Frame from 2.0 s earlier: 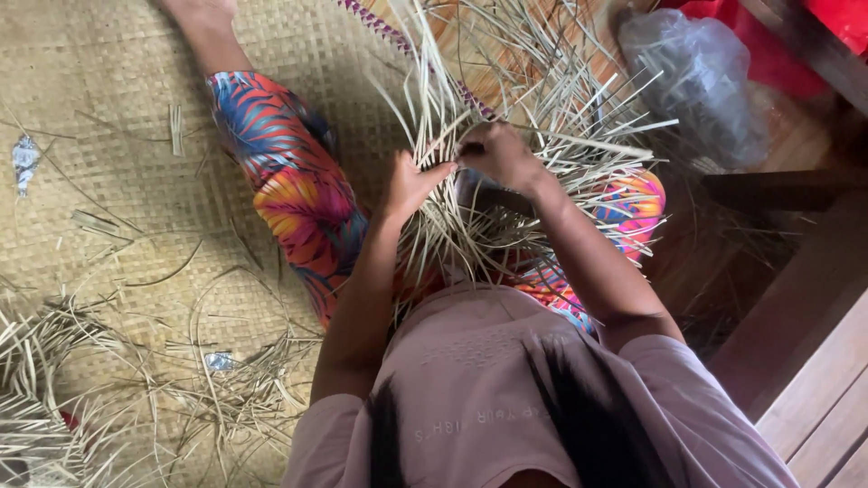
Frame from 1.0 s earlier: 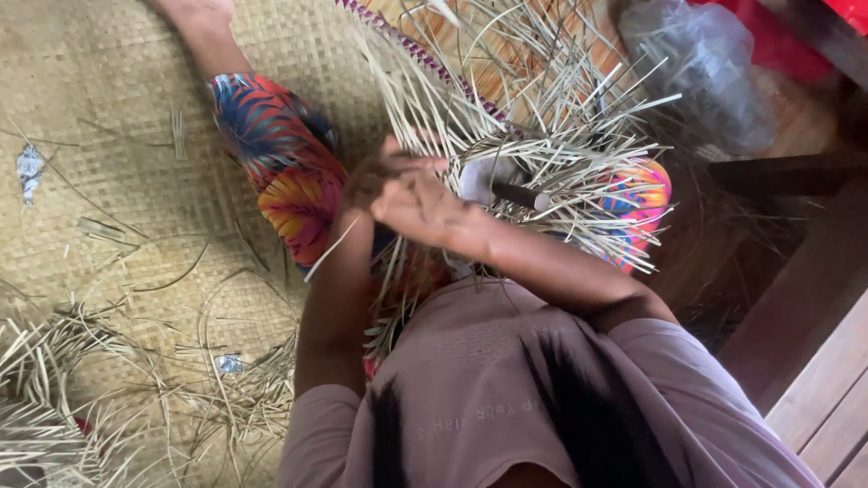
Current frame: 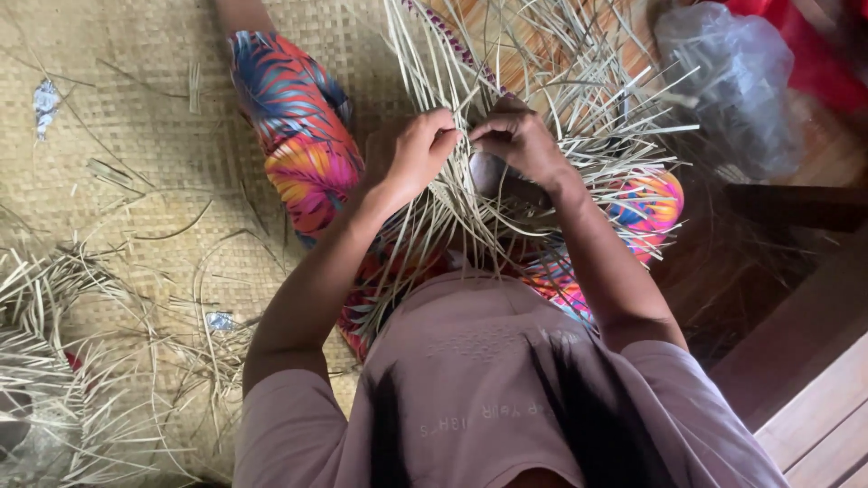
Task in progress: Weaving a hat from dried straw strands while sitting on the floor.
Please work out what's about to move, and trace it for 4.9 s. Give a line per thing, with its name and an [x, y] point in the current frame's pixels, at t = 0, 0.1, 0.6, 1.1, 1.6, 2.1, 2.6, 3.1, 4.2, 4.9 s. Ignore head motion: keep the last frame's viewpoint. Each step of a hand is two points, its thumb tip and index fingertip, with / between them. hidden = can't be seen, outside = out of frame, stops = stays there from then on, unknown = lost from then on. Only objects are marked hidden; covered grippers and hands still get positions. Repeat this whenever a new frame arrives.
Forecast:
left hand: [452, 137]/[446, 139] [452, 129]/[448, 135] [412, 154]/[409, 158] [407, 160]/[404, 160] [414, 164]/[418, 166] [415, 164]/[417, 170] [415, 165]/[418, 168] [419, 164]/[420, 168] [422, 166]/[425, 169] [429, 165]/[432, 172]
right hand: [476, 144]/[471, 138] [471, 144]/[469, 138] [473, 143]/[475, 139] [471, 148]/[473, 153] [472, 143]/[477, 147] [481, 145]/[490, 129] [719, 92]/[712, 79] [489, 172]/[484, 142] [487, 162]/[456, 150] [458, 150]/[451, 138]

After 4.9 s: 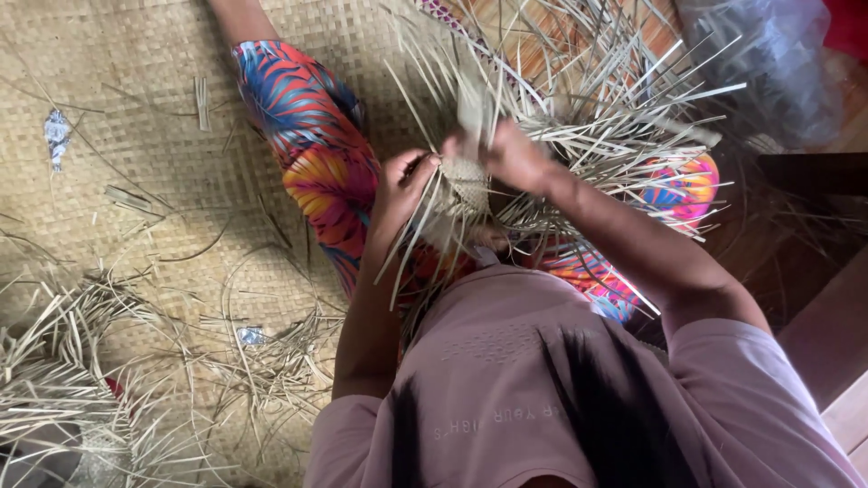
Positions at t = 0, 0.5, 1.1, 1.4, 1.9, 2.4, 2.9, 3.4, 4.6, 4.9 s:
left hand: [435, 161]/[439, 168] [433, 162]/[440, 159] [441, 165]/[441, 159] [437, 164]/[436, 155] [439, 165]/[443, 165] [436, 162]/[435, 167] [437, 155]/[432, 156] [422, 151]/[419, 157] stops
right hand: [461, 143]/[453, 131] [448, 155]/[445, 148] [447, 160]/[452, 150] [444, 181]/[448, 165] [455, 179]/[450, 165] [450, 167]/[455, 147] [440, 166]/[439, 152] [444, 180]/[440, 170] [448, 163]/[445, 158] [440, 178]/[429, 167]

